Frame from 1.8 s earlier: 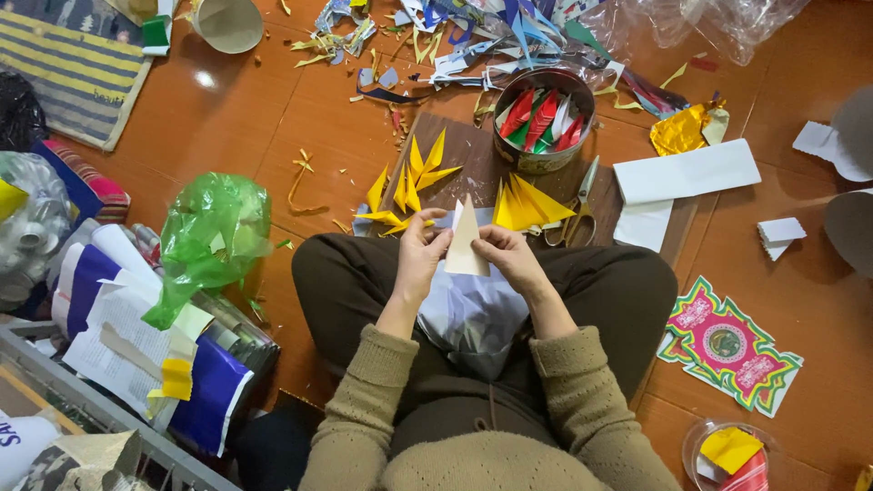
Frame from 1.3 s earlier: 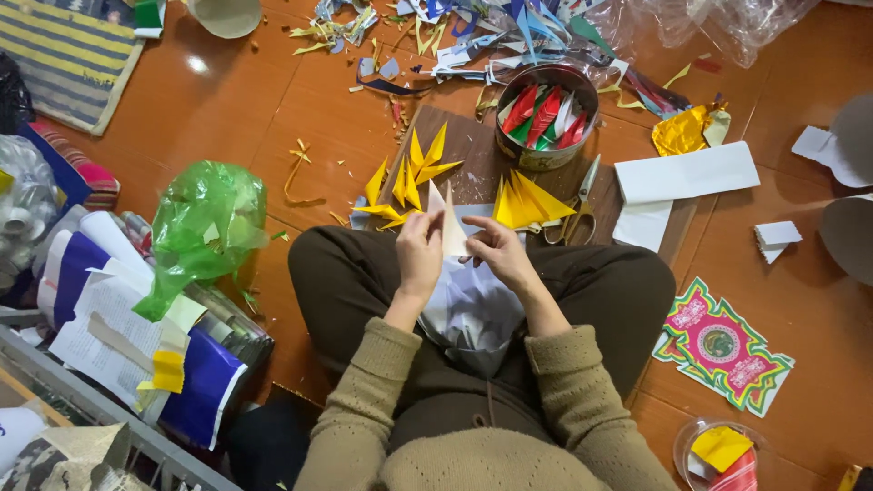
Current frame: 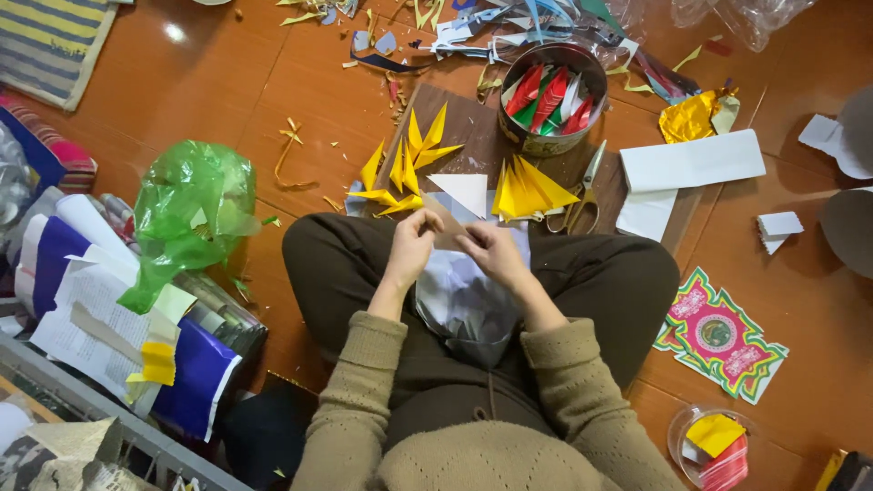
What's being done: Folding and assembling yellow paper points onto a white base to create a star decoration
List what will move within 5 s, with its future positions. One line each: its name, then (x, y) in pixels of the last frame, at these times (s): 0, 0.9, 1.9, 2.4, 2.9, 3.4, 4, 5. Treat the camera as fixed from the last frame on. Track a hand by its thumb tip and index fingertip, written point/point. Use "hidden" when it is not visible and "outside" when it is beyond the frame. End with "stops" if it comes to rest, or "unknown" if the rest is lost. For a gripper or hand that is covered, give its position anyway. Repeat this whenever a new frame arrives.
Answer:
yellow paper triangle with white back: (443, 221) (439, 219) (452, 218) (509, 219) (485, 248) (481, 250) (462, 263) (467, 259)
yellow paper triangle with white back: (442, 221) (436, 218) (450, 219) (453, 247) (449, 224) stops
left hand: (431, 234)/(443, 229) (432, 204)/(432, 206) (457, 222)/(453, 211) (451, 203)/(432, 186) (478, 233)/(480, 230) (457, 243)/(458, 245) (451, 270)/(468, 255) (476, 244)/(478, 256)
right hand: (455, 236)/(460, 240) (453, 236)/(452, 228) (459, 228)/(455, 222) (512, 202)/(513, 200) (478, 220)/(481, 221) (497, 213)/(504, 221) (493, 240)/(491, 237) (479, 219)/(477, 225)

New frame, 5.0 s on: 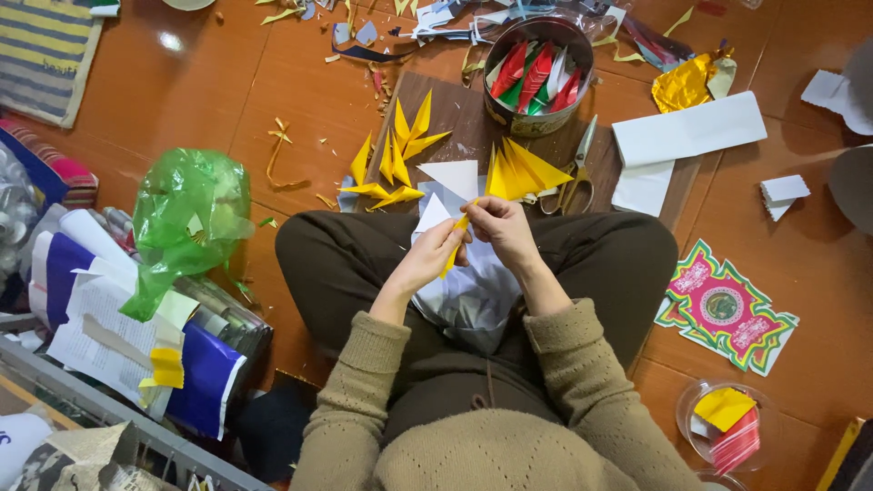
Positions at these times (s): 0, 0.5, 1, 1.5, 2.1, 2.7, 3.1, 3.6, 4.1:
yellow paper triangle with white back: (454, 245) (464, 223) (456, 256) (493, 203) (522, 167) stops
yellow paper triangle with white back: (434, 214) (434, 214) (434, 214) (432, 217) (445, 201) (440, 196) (444, 195) (446, 188) (444, 188)
left hand: (466, 230)/(469, 243) (463, 225)/(470, 244) (468, 236)/(473, 250) (422, 217)/(427, 212) (436, 205)/(439, 201) (428, 196)/(430, 203) (429, 199)/(431, 202) (424, 193)/(436, 192) (423, 191)/(435, 193)
right hand: (467, 205)/(466, 211) (469, 204)/(470, 208) (458, 218)/(469, 229) (516, 170)/(521, 183) (473, 198)/(472, 181) (466, 200)/(467, 184) (465, 201)/(468, 180) (473, 195)/(474, 181) (471, 194)/(474, 180)

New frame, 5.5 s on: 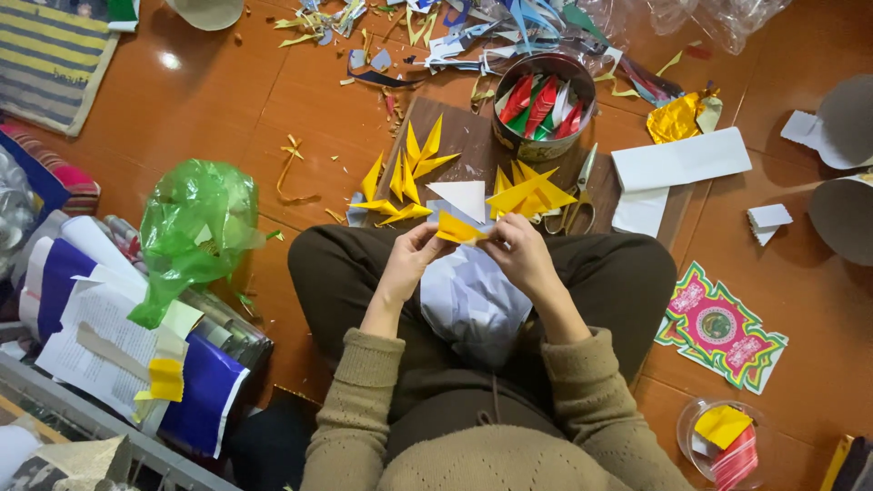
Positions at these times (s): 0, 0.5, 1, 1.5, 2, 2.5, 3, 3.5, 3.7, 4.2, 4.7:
yellow paper triangle with white back: (458, 229) (457, 240) (464, 231) (454, 235) (453, 232) (462, 240) (466, 241) (456, 269) stops
left hand: (448, 234)/(453, 226) (458, 242)/(454, 231) (451, 243)/(447, 236) (444, 240)/(441, 225) (449, 238)/(445, 228) (447, 235)/(445, 237) (477, 247)/(475, 233) (457, 244)/(462, 241) (465, 242)/(470, 238) stops
right hand: (480, 243)/(492, 240) (478, 238)/(477, 241) (490, 229)/(492, 207) (480, 236)/(479, 226) (479, 234)/(483, 224) (484, 230)/(486, 225) (474, 236)/(475, 231) (500, 220)/(501, 215) (472, 234)/(473, 226) (472, 233)/(472, 234) (476, 233)/(473, 226)

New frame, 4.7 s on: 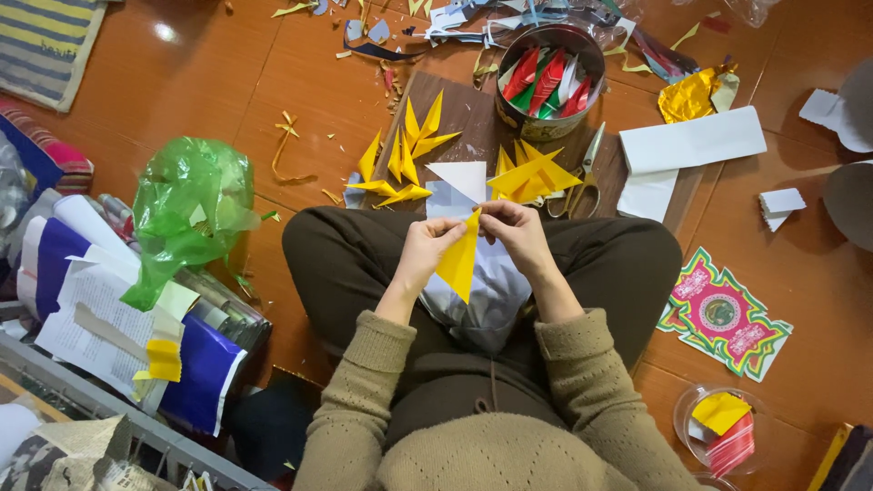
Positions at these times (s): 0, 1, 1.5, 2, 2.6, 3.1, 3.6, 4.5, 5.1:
yellow paper triangle with white back: (460, 261) (472, 228) (466, 230) (465, 237) (469, 252) (467, 258) (465, 256) (471, 262) (475, 259)
left hand: (472, 227)/(475, 226) (464, 246)/(465, 202) (457, 228)/(462, 209) (456, 240)/(471, 220) (454, 244)/(469, 242) (458, 273)/(472, 223) (475, 223)/(476, 220) (479, 227)/(484, 225) (479, 225)/(483, 227)
right hand: (479, 218)/(476, 210) (504, 213)/(505, 210) (499, 216)/(501, 212) (499, 222)/(499, 204) (503, 220)/(503, 211) (494, 216)/(492, 219) (497, 210)/(488, 189) (477, 213)/(486, 218) (494, 205)/(491, 203)

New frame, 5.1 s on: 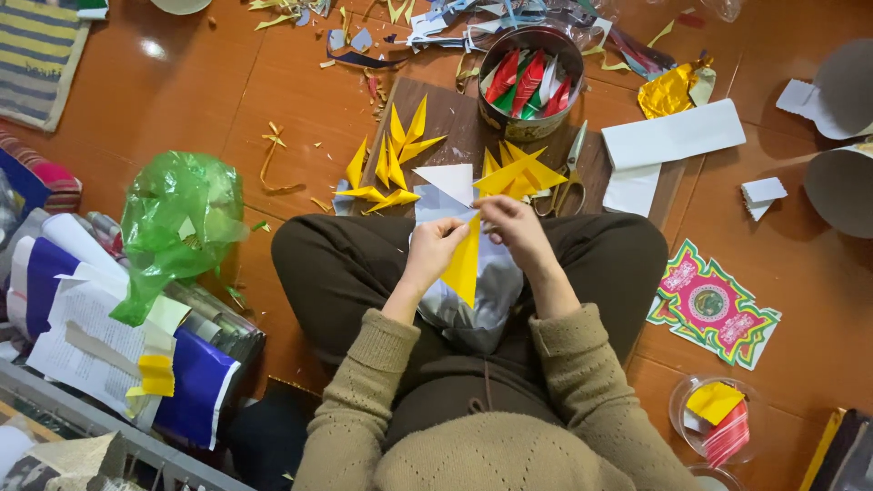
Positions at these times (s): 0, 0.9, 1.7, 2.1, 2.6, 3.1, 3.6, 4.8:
yellow paper triangle with white back: (464, 262) (457, 266) (465, 246) (448, 225) (457, 258) (461, 250) (475, 246) (478, 234)
left hand: (466, 229)/(470, 230) (462, 230)/(469, 230) (445, 236)/(449, 235) (448, 229)/(445, 211) (440, 247)/(466, 225) (471, 232)/(477, 226) (490, 234)/(493, 245) (465, 247)/(460, 216)
right hand: (480, 209)/(477, 206) (467, 218)/(470, 219) (485, 205)/(491, 211) (479, 214)/(481, 205) (485, 226)/(481, 229) (480, 218)/(473, 203) (482, 205)/(483, 206) (497, 195)/(504, 204)

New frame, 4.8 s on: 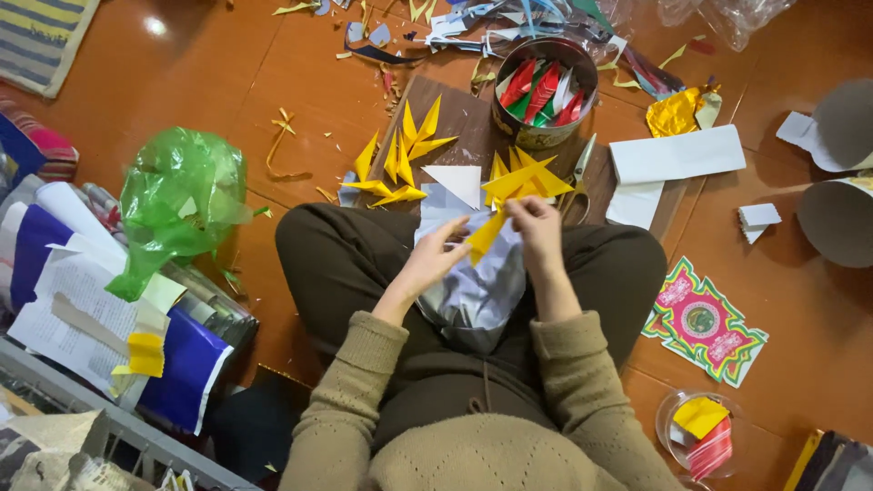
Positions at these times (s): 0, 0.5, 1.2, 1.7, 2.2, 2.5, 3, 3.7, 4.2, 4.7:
yellow paper triangle with white back: (527, 179) (527, 179) (527, 179) (527, 179) (527, 179) (527, 179) (527, 179) (527, 179) (531, 168) (528, 160)
yellow paper triangle with white back: (484, 236) (464, 218) (484, 222) (470, 229) (460, 231) (472, 226) (478, 193) (466, 196) (472, 199) (473, 197)
left hand: (472, 248)/(469, 216) (459, 227)/(463, 209) (462, 232)/(469, 209) (444, 219)/(448, 224) (459, 231)/(458, 221) (462, 229)/(465, 223) (454, 216)/(453, 224) (446, 212)/(445, 218) (451, 216)/(450, 220) (452, 213)/(452, 215)
right hand: (506, 199)/(512, 209) (462, 249)/(463, 244) (477, 232)/(477, 227) (473, 227)/(475, 224) (454, 243)/(458, 239) (458, 245)/(461, 245) (460, 218)/(465, 198) (530, 217)/(517, 209) (526, 204)/(537, 192) (527, 200)/(534, 194)

